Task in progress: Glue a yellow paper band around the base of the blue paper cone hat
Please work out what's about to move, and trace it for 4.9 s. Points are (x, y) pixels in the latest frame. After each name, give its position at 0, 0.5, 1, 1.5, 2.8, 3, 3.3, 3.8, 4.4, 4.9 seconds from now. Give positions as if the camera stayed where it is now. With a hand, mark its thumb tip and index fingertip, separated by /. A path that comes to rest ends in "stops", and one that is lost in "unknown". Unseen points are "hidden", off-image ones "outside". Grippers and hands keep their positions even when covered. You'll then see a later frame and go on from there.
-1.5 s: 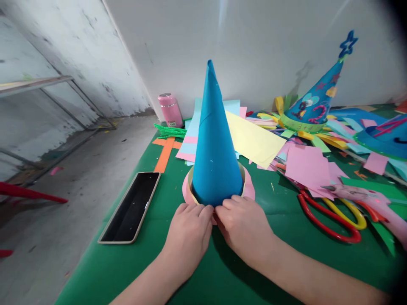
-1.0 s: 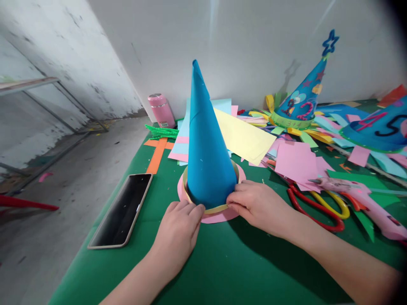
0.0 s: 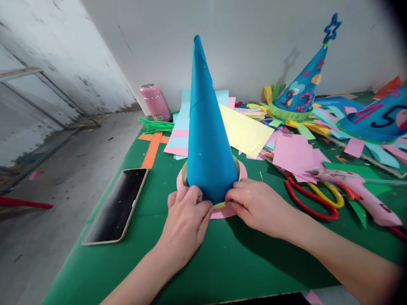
left hand: (211, 209)/(209, 217) (210, 207)/(209, 212) (208, 208)/(207, 213) (208, 209)/(208, 212) (206, 207)/(202, 221) (207, 207)/(203, 221) (207, 209)/(205, 222) (207, 208)/(205, 220) (212, 208)/(214, 216) (214, 208)/(212, 221)

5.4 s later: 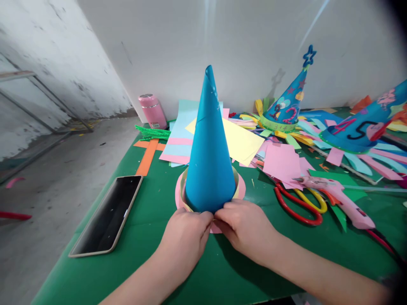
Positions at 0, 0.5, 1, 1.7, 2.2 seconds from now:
yellow paper band: (186, 206) (220, 219) (225, 212) (228, 209) (226, 212)
right hand: (218, 221)/(221, 227) (233, 209)/(231, 216) (276, 194)/(270, 187) (264, 207)/(261, 198) (244, 198)/(243, 190)

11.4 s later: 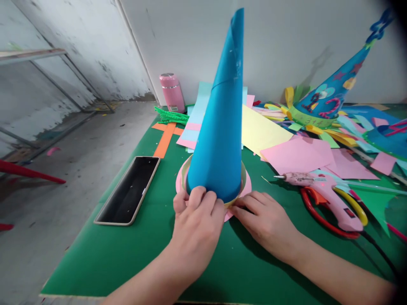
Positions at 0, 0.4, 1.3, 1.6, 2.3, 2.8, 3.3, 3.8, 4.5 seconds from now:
yellow paper band: (230, 203) (231, 204) (229, 205) (230, 204) (229, 204) (228, 204) (228, 205) (219, 206) (215, 208)
left hand: (221, 207)/(220, 213) (223, 206)/(220, 215) (217, 206)/(219, 216) (216, 206)/(219, 216) (217, 206)/(219, 216) (217, 204)/(219, 213) (219, 204)/(220, 211) (230, 232)/(229, 219) (230, 256)/(225, 232)
right hand: (237, 217)/(229, 211) (237, 216)/(227, 213) (238, 220)/(228, 215) (240, 224)/(228, 215) (239, 225)/(228, 215) (241, 225)/(229, 212) (242, 228)/(230, 211) stops

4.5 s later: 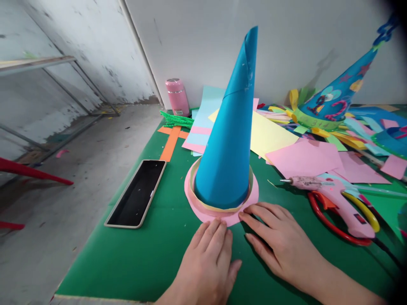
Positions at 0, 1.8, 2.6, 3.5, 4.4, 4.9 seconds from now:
blue paper cone hat with pink brim: (228, 144) (232, 140) (236, 137) stops
yellow paper band: (223, 211) (229, 208) (232, 207) stops
pink hot glue gun: (331, 191) hidden (266, 244) (246, 251) (233, 248) (235, 248)
left hand: (239, 260)/(233, 236) (216, 208)/(215, 210) (216, 208)/(214, 216) (216, 209)/(215, 220) (217, 207)/(219, 218) (217, 206)/(219, 217)

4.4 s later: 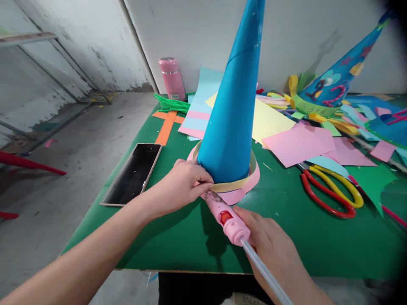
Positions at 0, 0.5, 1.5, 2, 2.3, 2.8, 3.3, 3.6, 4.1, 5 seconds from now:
pink hot glue gun: (227, 219) (228, 219) (246, 223) (238, 225) (222, 225) (223, 223) (242, 228) (249, 227) (253, 223) (258, 222)
right hand: (246, 233)/(233, 210) (246, 234)/(233, 212) (263, 242)/(250, 218) (258, 241)/(244, 217) (245, 234)/(230, 212) (248, 236)/(232, 213) (269, 242)/(248, 218) (264, 244)/(247, 219) (272, 242)/(257, 217) (274, 241)/(260, 217)

